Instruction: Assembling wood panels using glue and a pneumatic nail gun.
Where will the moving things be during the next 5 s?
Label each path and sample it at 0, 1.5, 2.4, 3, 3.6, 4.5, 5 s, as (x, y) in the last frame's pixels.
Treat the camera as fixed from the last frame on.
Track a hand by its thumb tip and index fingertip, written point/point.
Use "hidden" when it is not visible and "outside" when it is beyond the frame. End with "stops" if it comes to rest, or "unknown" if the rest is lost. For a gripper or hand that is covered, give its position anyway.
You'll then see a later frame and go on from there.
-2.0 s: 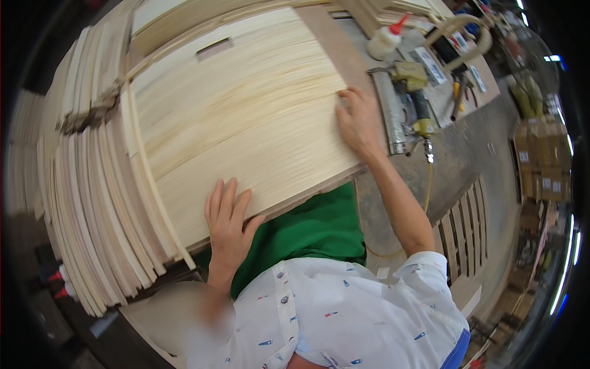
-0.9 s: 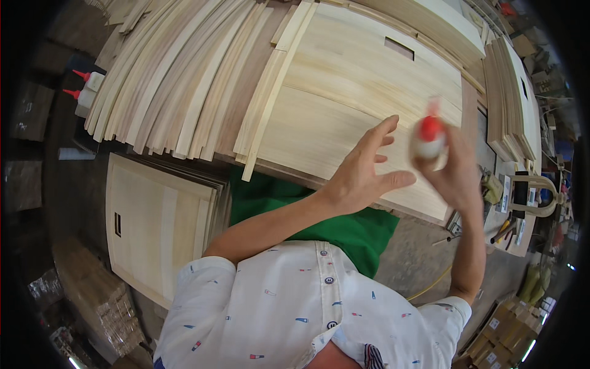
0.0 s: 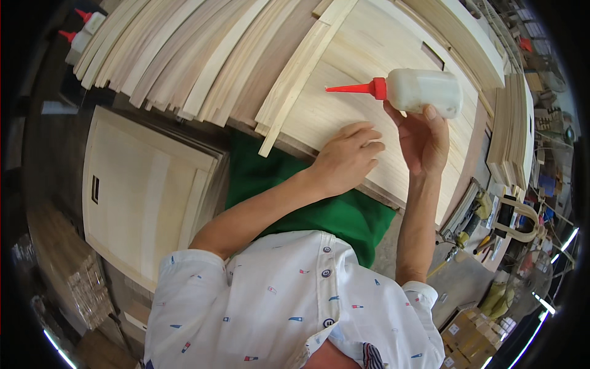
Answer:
white glue bottle with red nozzle: (415, 91) (358, 104) (380, 61) (401, 19) outside (442, 13) (487, 69)
left hand: (373, 159)/(380, 142) (373, 161)/(372, 153) (371, 164)/(375, 152) (370, 169)/(377, 155) (367, 174)/(377, 158) (361, 170)/(372, 158) (355, 166)/(365, 157)
right hand: (430, 106)/(421, 79) (358, 124)/(366, 83) (381, 73)/(388, 50) (402, 23)/(404, 12) outside (439, 10)/(445, 8) (482, 63)/(488, 64)

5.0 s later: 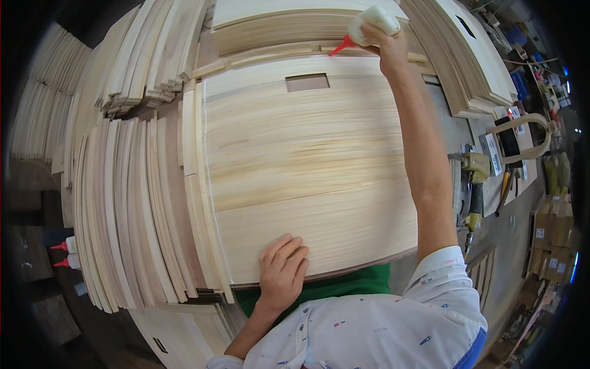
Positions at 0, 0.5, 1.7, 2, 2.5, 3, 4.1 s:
white glue bottle with red nozzle: (371, 26) (422, 39) (459, 113) (468, 144) (477, 196) (484, 225) (300, 262)
left hand: (305, 262)/(306, 251) (299, 263)/(301, 253) (297, 253)/(299, 243) (299, 252)/(299, 241) (299, 251)/(298, 239) (272, 251)/(276, 235) (231, 228)/(233, 200)
right hand: (362, 25)/(369, 17) (418, 35)/(424, 28) (458, 110)/(468, 97) (468, 141)/(472, 130) (477, 197)/(481, 185) (487, 232)/(491, 214) (296, 272)/(307, 229)

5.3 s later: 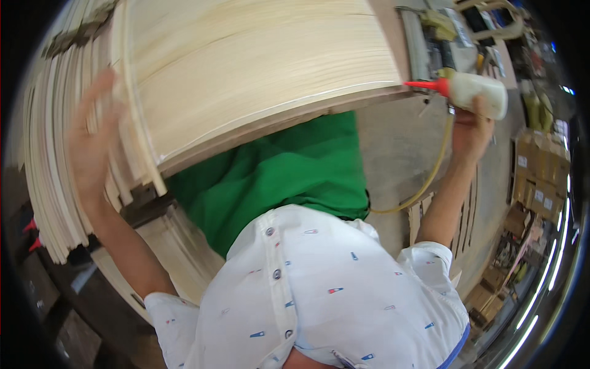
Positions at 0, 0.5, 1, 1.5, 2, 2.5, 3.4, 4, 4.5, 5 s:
white glue bottle with red nozzle: (472, 93) (464, 45) outside outside outside stops
long thin wooden strip: hidden hidden hidden hidden hidden hidden hidden (107, 50) (136, 69) (134, 72)
right hand: (478, 96)/(481, 82) (480, 45)/(465, 32) outside outside outside (368, 11)/(366, 5) (290, 8)/(287, 7) (117, 30)/(127, 32) (136, 47)/(150, 22) (136, 44)/(143, 34)

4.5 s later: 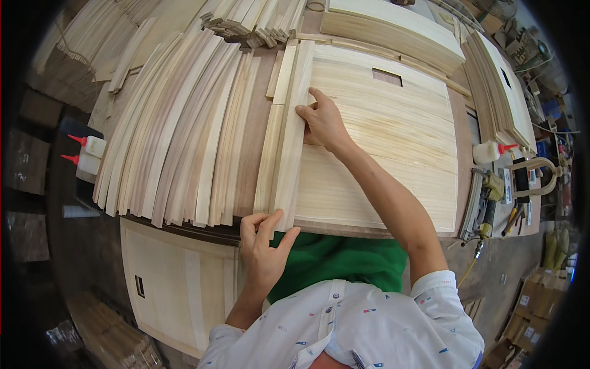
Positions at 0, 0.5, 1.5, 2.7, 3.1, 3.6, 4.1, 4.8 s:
olive pneumatic nail gun: (486, 199) (486, 199) (481, 202) (352, 27) (334, 30) (363, 52) (387, 191) (389, 204)
long thin wooden strip: (295, 129) (290, 128) (284, 132) (294, 130) (293, 127) (293, 135) (284, 159) (285, 156)
left hand: (293, 232)/(279, 213) (291, 221)/(277, 203) (306, 78)/(298, 64) (305, 74)/(300, 62) (305, 73)/(301, 60) (304, 73)/(300, 61) (301, 122)/(288, 100) (301, 134)/(305, 127)
right hand: (298, 107)/(311, 90) (296, 102)/(300, 96) (487, 203)/(490, 202) (348, 28)/(355, 35) (325, 29)/(333, 34) (359, 45)/(365, 50) (394, 198)/(402, 189) (393, 213)/(398, 204)

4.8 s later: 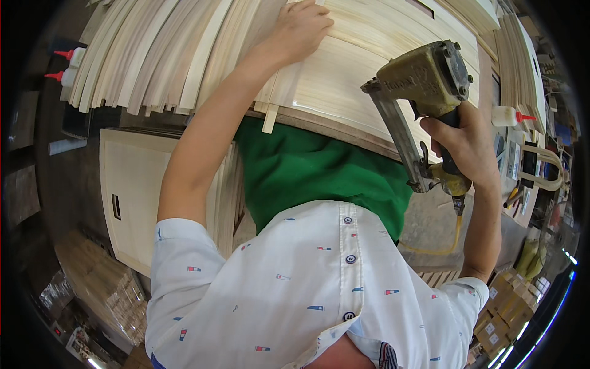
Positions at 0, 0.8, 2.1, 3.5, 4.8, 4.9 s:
olive pneumatic nail gun: (426, 106) (432, 110) (384, 100) (435, 108) (431, 111) (431, 111)
long thin wooden strip: (300, 48) (295, 52) (306, 48) (302, 31) stops
left hand: (323, 27)/(329, 22) (327, 31)/(322, 31) (328, 27)/(324, 30) (312, 20)/(306, 3) outside outside
right hand: (426, 122)/(429, 117) (432, 121)/(438, 119) (388, 128)/(396, 120) (436, 130)/(438, 120) (428, 129)/(436, 110) (428, 129)/(437, 109)

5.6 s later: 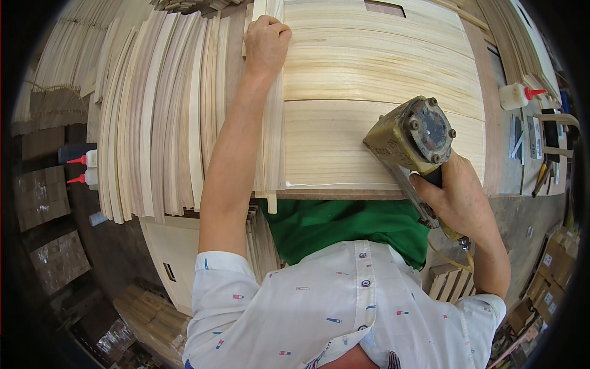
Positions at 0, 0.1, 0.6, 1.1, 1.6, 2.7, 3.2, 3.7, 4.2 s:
olive pneumatic nail gun: (418, 154) (418, 154) (418, 154) (418, 153) (419, 153) (376, 10) (404, 32) (406, 36) (392, 23)
left hand: (288, 31)/(286, 30) (289, 30)/(285, 28) (289, 30)/(285, 28) (287, 29)/(285, 28) (288, 29)/(287, 28) (288, 47)/(286, 38) (295, 40)/(294, 38) (294, 41)/(293, 40) (290, 42)/(289, 34)
right hand: (418, 178)/(424, 149) (417, 178)/(424, 148) (417, 178)/(424, 149) (418, 178)/(425, 149) (419, 178)/(425, 148) (370, 7)/(383, 11) (403, 38)/(415, 42) (406, 42)/(419, 46) (390, 20)/(402, 26)

